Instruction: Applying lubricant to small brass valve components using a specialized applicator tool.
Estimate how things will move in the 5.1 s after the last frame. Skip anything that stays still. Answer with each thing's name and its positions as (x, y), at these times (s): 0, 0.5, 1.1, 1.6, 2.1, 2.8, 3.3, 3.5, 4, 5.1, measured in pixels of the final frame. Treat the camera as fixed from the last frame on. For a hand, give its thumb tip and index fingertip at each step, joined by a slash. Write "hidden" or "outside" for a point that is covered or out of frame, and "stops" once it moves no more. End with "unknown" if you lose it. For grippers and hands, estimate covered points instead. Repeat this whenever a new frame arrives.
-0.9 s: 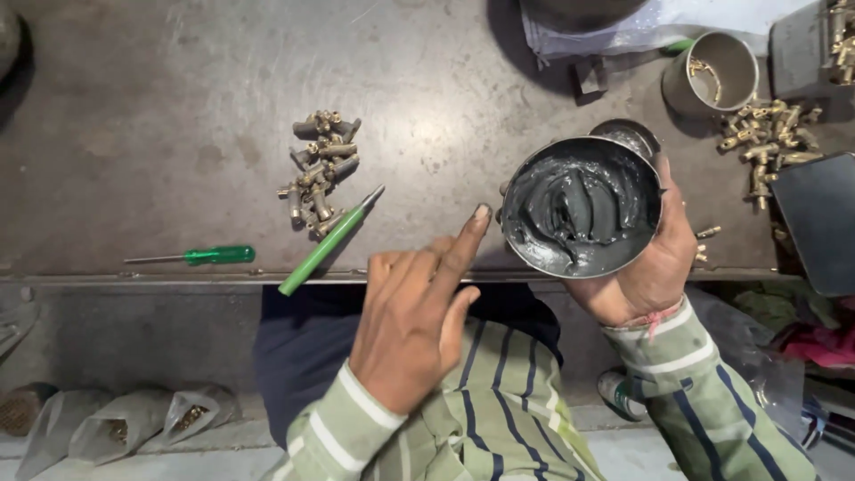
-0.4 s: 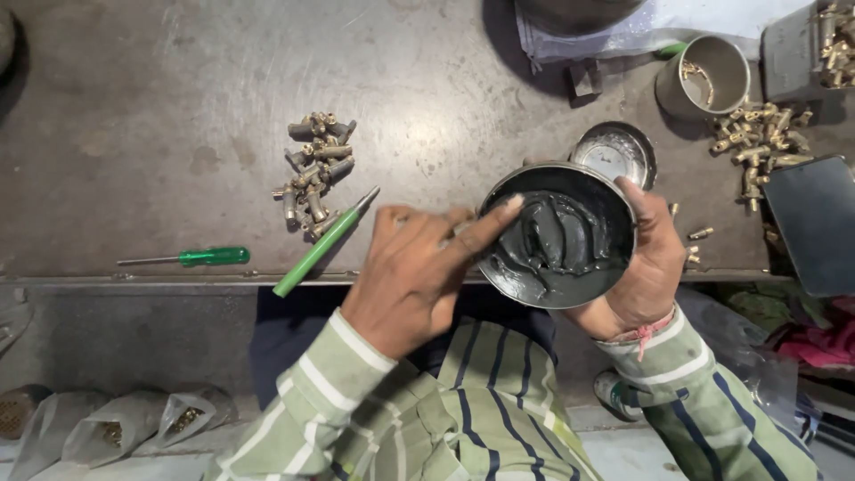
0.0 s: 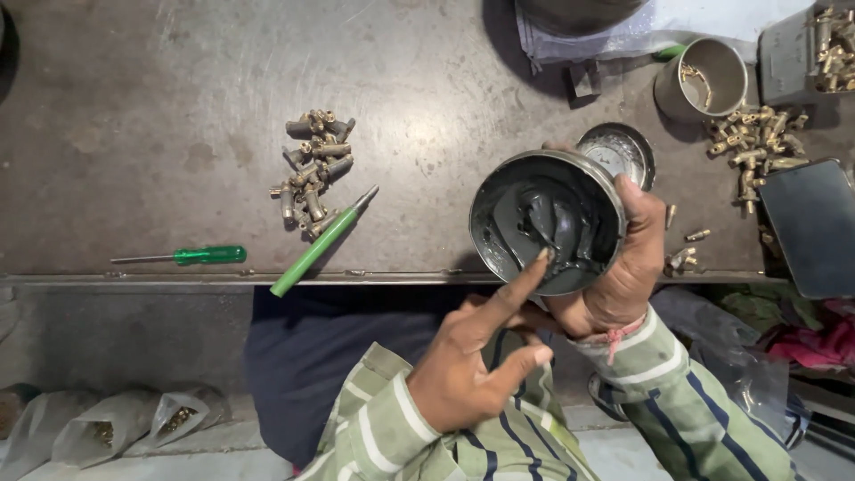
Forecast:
round steel grease tin: (548, 223) (524, 221) (587, 200) (605, 151) (618, 152) stops
green-handled applicator tool: (321, 244) (321, 244) (321, 244) (321, 244) (311, 248) (308, 269) (392, 267) (374, 303) (360, 336) (499, 334)
brass valve body: hidden hidden hidden hidden hidden (365, 125) (454, 203) (446, 213) (407, 268) (477, 298)
left hand: (538, 355)/(542, 254) (557, 361)/(552, 246) (471, 364)/(477, 237) (424, 333)/(383, 239) (306, 281)/(237, 227) (283, 302)/(239, 275) (367, 313)/(360, 274) (360, 329)/(330, 288) (351, 363)/(320, 314) (413, 346)/(393, 275)
right hand: (633, 180)/(554, 152) (600, 177)/(526, 151) (643, 154)/(590, 139) (576, 153)/(608, 107) (542, 156)/(555, 136) (377, 137)/(381, 130) (464, 224)/(463, 217) (452, 240)/(457, 225) (419, 296)/(422, 278) (486, 282)/(463, 255)

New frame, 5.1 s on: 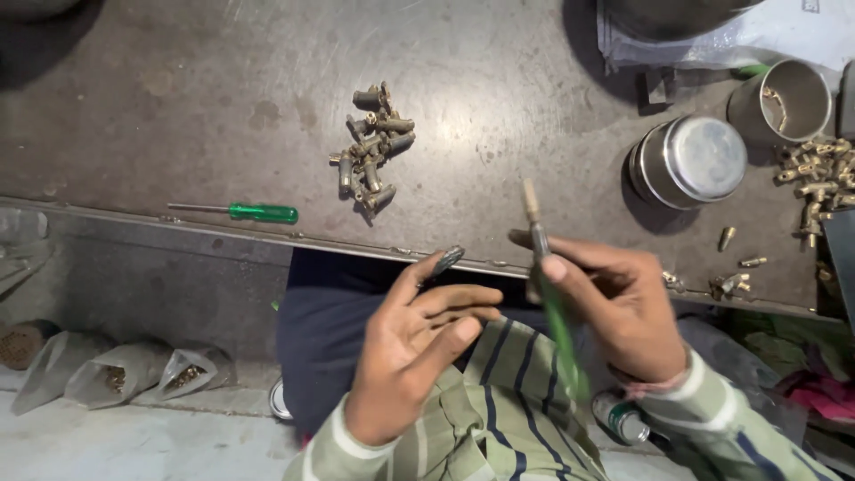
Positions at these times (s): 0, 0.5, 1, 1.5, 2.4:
green-handled applicator tool: (558, 325) (604, 361) (598, 362) (462, 259) (453, 293)
brass valve body: (534, 287) (535, 274) (536, 260) (537, 247) (536, 247)
small tapered brass valve plug: (530, 202) (512, 256) (509, 259) (526, 175) hidden
left hand: (471, 324)/(451, 252) (482, 317)/(492, 246) (474, 314)/(495, 247) (445, 295)/(424, 256) (416, 307)/(409, 260)
right hand: (548, 272)/(524, 243) (562, 309)/(531, 263) (555, 306)/(521, 265) (544, 239)/(526, 211) (565, 229)/(546, 207)

